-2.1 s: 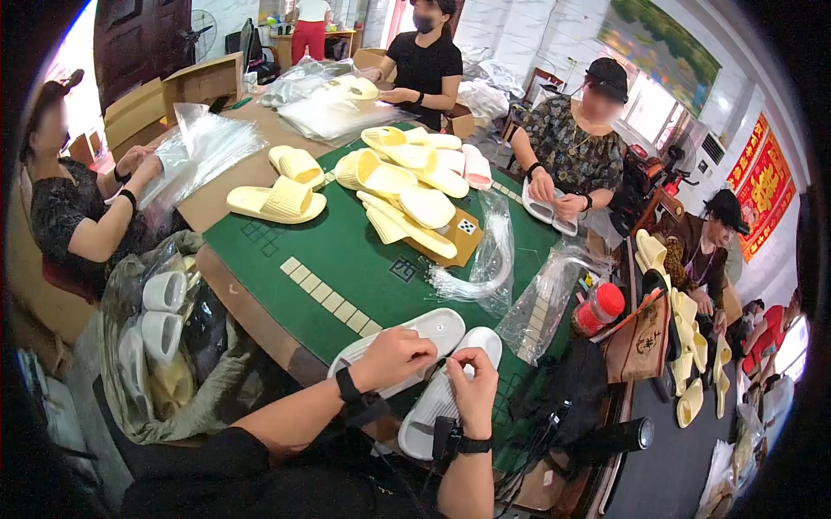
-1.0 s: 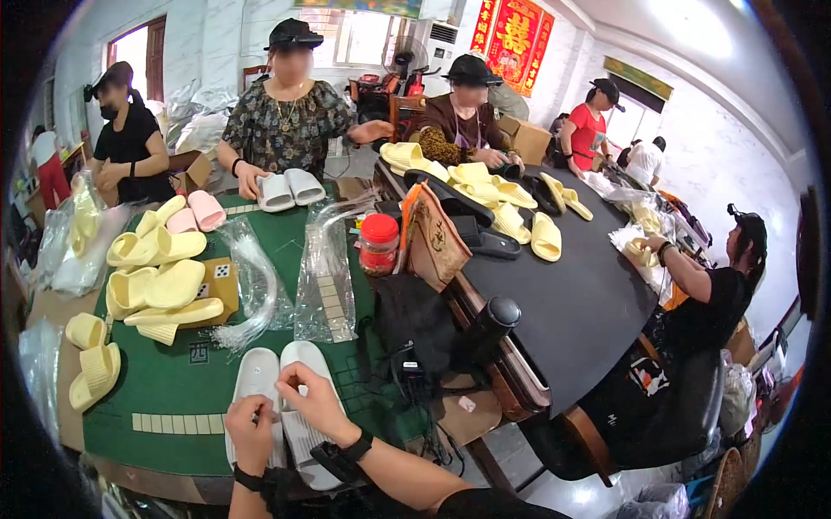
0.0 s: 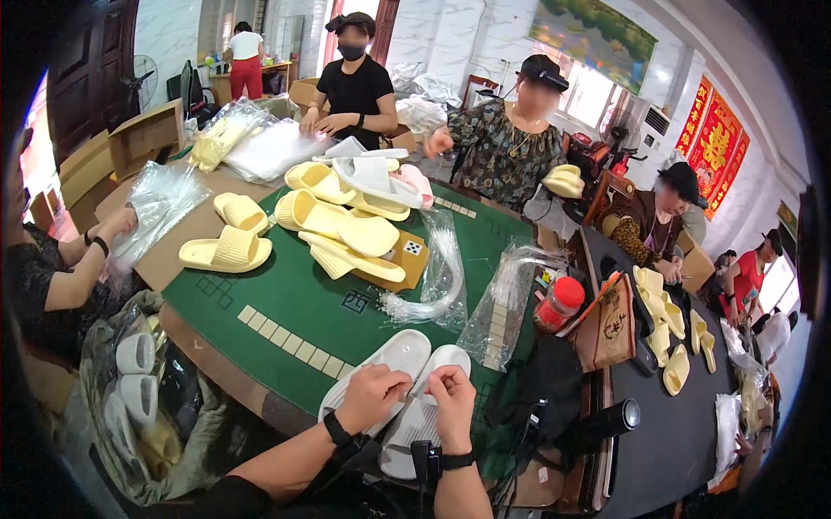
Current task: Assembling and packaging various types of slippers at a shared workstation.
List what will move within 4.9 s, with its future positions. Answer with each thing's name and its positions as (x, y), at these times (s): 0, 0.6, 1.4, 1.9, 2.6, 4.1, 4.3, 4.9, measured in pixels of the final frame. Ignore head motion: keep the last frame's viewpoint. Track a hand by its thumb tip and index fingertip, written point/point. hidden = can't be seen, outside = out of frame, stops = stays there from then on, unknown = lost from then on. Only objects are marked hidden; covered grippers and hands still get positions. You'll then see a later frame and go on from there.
pair of white slippers: (401, 396) (401, 396) (244, 253) (176, 253) stops
pair of black slippers: (651, 338) (651, 338) (651, 338) (651, 338) (651, 338) hidden hidden (389, 322)
left hand: (404, 387)/(407, 386) (415, 395)/(415, 386) (257, 272)/(249, 238) (370, 425)/(377, 395) (349, 420)/(357, 391) (318, 399)/(332, 370) (325, 407)/(333, 366) (309, 407)/(319, 360)
right hand: (432, 376)/(435, 374) (448, 374)/(450, 376) (483, 360)/(478, 365) (442, 376)/(440, 377) (670, 425)/(670, 418) unknown

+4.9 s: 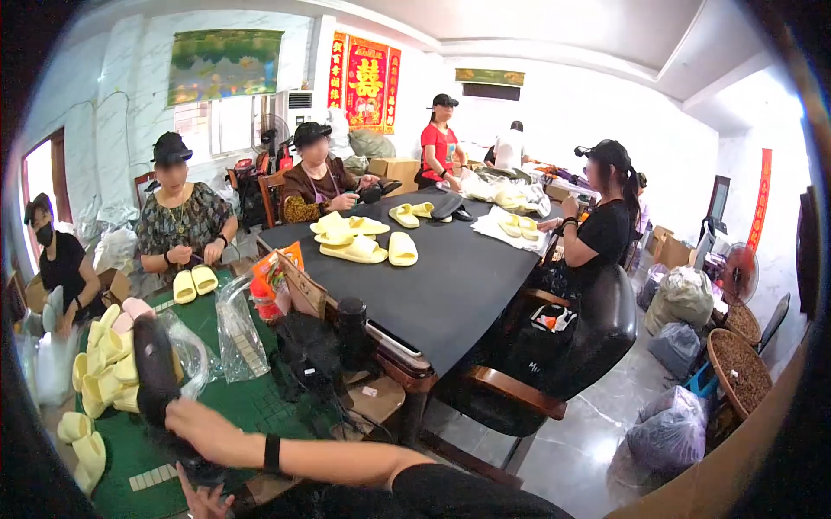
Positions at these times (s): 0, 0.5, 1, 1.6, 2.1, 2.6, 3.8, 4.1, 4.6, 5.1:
pair of black slippers: (169, 396) (189, 471) (175, 476) (177, 463) (229, 452) (223, 457) (225, 448) (220, 441) (228, 436) (237, 432)
left hand: (200, 491)/(184, 468) (172, 492)/(169, 479) outside (155, 459)/(161, 452) (182, 473)/(165, 460) (206, 486)/(165, 469) (200, 479)/(180, 453) (230, 480)/(225, 465) (255, 475)/(250, 470) (246, 466)/(243, 463)
right hand: (183, 437)/(175, 428) outside (205, 484)/(167, 464) (227, 484)/(191, 433) (283, 473)/(262, 435) (267, 475)/(224, 448) (248, 452)/(236, 441) (260, 483)/(261, 478) (257, 474)/(252, 465) (251, 457)/(253, 455)

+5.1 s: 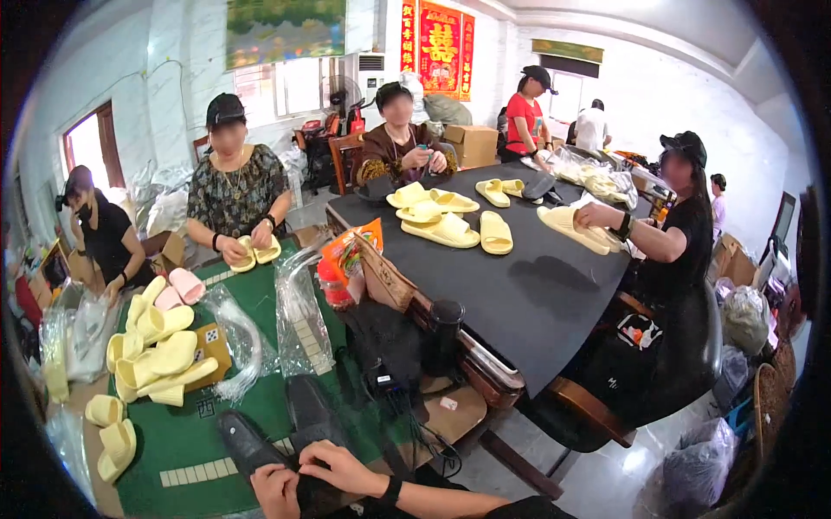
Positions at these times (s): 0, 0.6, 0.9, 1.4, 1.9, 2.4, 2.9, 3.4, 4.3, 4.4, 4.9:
pair of black slippers: (288, 439) (285, 439) (285, 438) (287, 437) (289, 440) (304, 453) (292, 443) (289, 437) (284, 477) (288, 461) (303, 456)
left hand: (295, 477)/(291, 473) (296, 479)/(297, 480) (297, 480)/(300, 483) (303, 483)/(303, 483) (309, 492)/(309, 489) (315, 499)/(312, 489) (311, 493)/(309, 487) (310, 484)/(305, 482) (301, 442)/(288, 428) (304, 431)/(287, 413) (335, 428)/(318, 424)
right hand: (302, 469)/(304, 465) (310, 476)/(313, 476) (309, 476)/(315, 476) (314, 478)/(317, 475) (319, 489)/(328, 484) (329, 499)/(330, 495) (320, 491)/(327, 488) (313, 474)/(320, 473) (317, 449)/(314, 447) (319, 443)/(312, 437) (312, 515)/(304, 508)

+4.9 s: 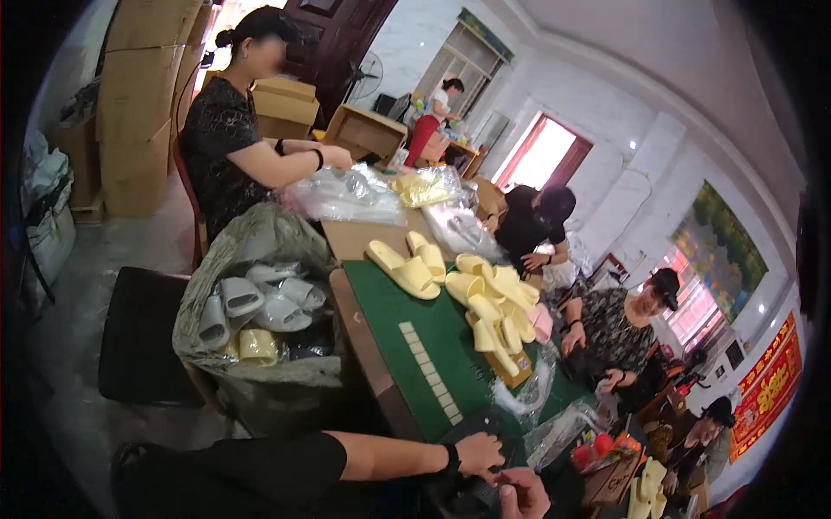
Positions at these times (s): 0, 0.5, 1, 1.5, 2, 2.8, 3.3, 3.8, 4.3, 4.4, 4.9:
pair of black slippers: (478, 461) (435, 311) (405, 267) stops
pair of yellow slippers: outside outside outside outside outside (507, 427) (455, 437) (472, 438) stops
left hand: (490, 480)/(488, 466) (453, 324)/(443, 307) (387, 334)/(401, 317) (388, 326)/(401, 313) (403, 365)/(415, 358) (452, 378)/(464, 365) (449, 450)/(466, 435) (481, 432)/(480, 428) (473, 447)/(481, 444) (467, 462)/(480, 457) (455, 443)/(455, 443)
right hand: (503, 482)/(504, 476) (458, 490)/(465, 476) (455, 483)/(466, 472) outside outside (513, 455)/(511, 440) (457, 464)/(472, 441) (499, 473)/(510, 455) (460, 473)/(465, 473) (464, 471)/(468, 470) (459, 472)/(464, 466)

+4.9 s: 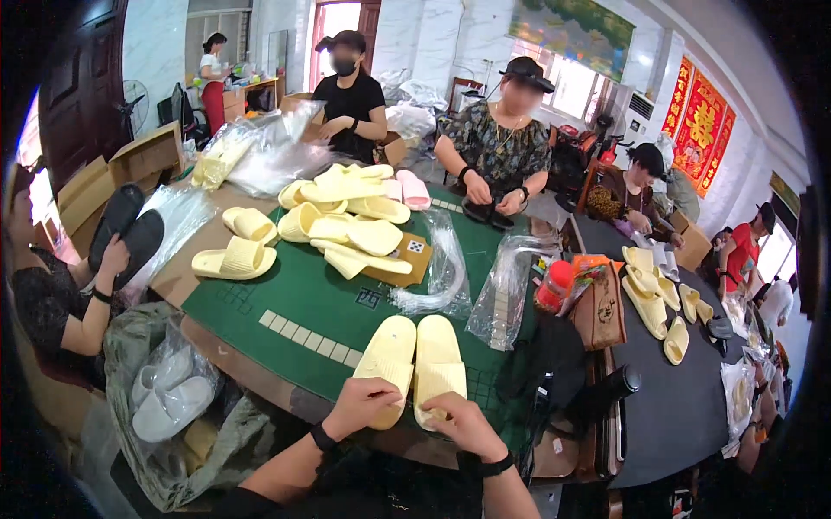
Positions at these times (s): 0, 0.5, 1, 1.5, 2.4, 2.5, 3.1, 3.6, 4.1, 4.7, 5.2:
left hand: (398, 397)/(399, 395) (407, 406)/(410, 387) (394, 411)/(393, 403) (396, 413)/(394, 407) (384, 407)/(383, 405) (387, 409)/(386, 405) (381, 409)/(381, 405) (383, 408)/(383, 404) (397, 420)/(394, 412) (396, 393)/(394, 381) (430, 394)/(410, 371)
right hand: (427, 419)/(427, 411) (418, 405)/(421, 399) (405, 413)/(408, 406) (405, 415)/(407, 408) (392, 411)/(396, 409) (392, 412)/(396, 409) (385, 414)/(391, 407) (392, 414)/(396, 408) (399, 417)/(401, 412) (461, 409)/(464, 394) (475, 413)/(482, 383)

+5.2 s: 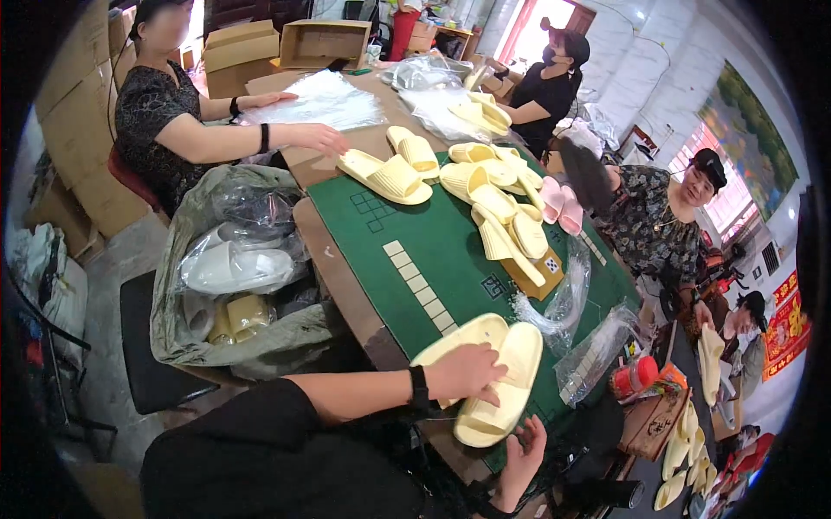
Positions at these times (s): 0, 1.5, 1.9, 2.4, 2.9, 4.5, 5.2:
pair of yellow slippers: (483, 374) (379, 183) stops
pair of yellow slippers: (681, 439) (681, 439) (681, 439) (677, 431) hidden (453, 365) (486, 368)

